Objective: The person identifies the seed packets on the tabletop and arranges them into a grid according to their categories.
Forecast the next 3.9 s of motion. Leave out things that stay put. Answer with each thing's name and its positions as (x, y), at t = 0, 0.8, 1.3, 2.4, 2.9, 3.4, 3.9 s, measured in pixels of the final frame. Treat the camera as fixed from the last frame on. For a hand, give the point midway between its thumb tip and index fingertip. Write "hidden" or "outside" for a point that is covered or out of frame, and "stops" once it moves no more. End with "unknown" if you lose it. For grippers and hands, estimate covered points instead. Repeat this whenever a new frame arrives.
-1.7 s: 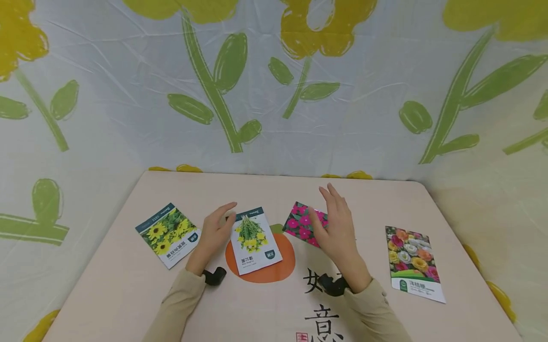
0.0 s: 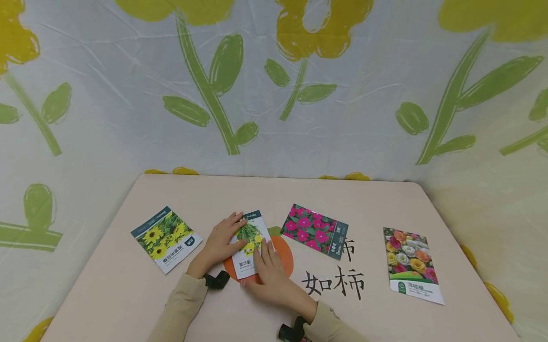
left hand: (256, 230) (255, 235) (254, 241) (251, 249) (253, 243) (252, 248) (247, 254)

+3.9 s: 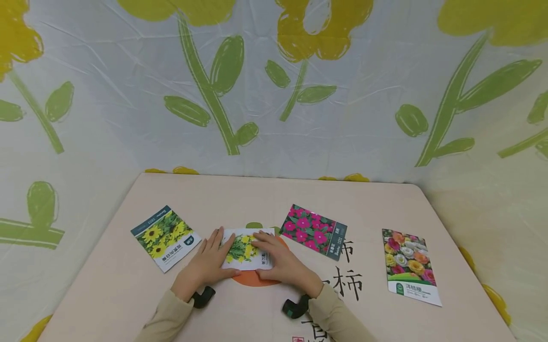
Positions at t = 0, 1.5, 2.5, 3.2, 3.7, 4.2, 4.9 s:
white seed packet with yellow flower bouquet: (242, 249) (239, 257) (244, 255) (246, 254) (249, 252) (249, 246) (250, 237)
left hand: (246, 253) (240, 280) (254, 278) (256, 261) (260, 259) (260, 253) (261, 244)
right hand: (263, 259) (263, 250) (257, 236) (263, 251) (261, 260) (262, 254) (263, 245)

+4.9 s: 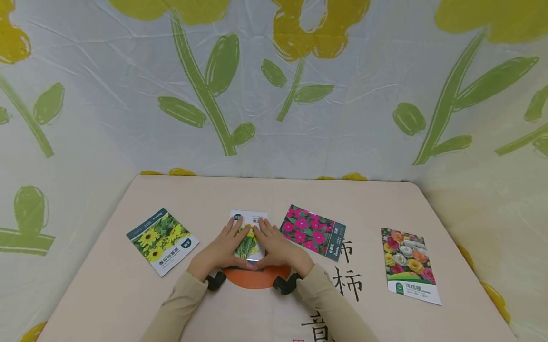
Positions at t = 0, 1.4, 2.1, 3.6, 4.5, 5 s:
white seed packet with yellow flower bouquet: (248, 238) (250, 228) (252, 222) (253, 210) stops
right hand: (262, 247) (265, 236) (266, 229) (268, 216) (302, 191) (318, 219)

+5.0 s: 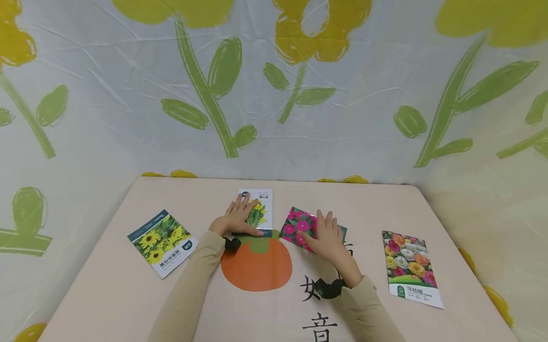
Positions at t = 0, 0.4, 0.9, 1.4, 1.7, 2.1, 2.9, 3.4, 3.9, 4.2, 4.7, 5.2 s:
right hand: (319, 222) (316, 230) stops

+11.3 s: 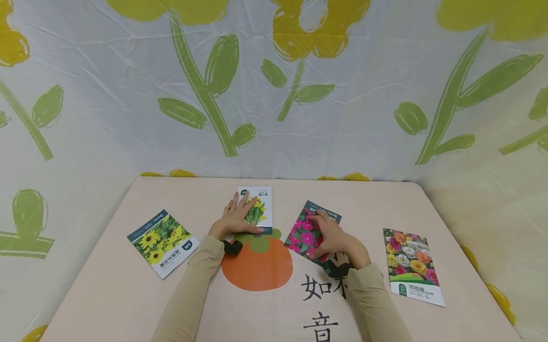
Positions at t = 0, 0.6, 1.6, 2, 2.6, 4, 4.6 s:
dark seed packet with magenta flowers: (313, 231) (313, 231) (312, 229) (311, 227) (309, 225) (302, 214) (300, 211)
right hand: (319, 236) (317, 225) (309, 233) (308, 232) (307, 230) (301, 221) (299, 219)

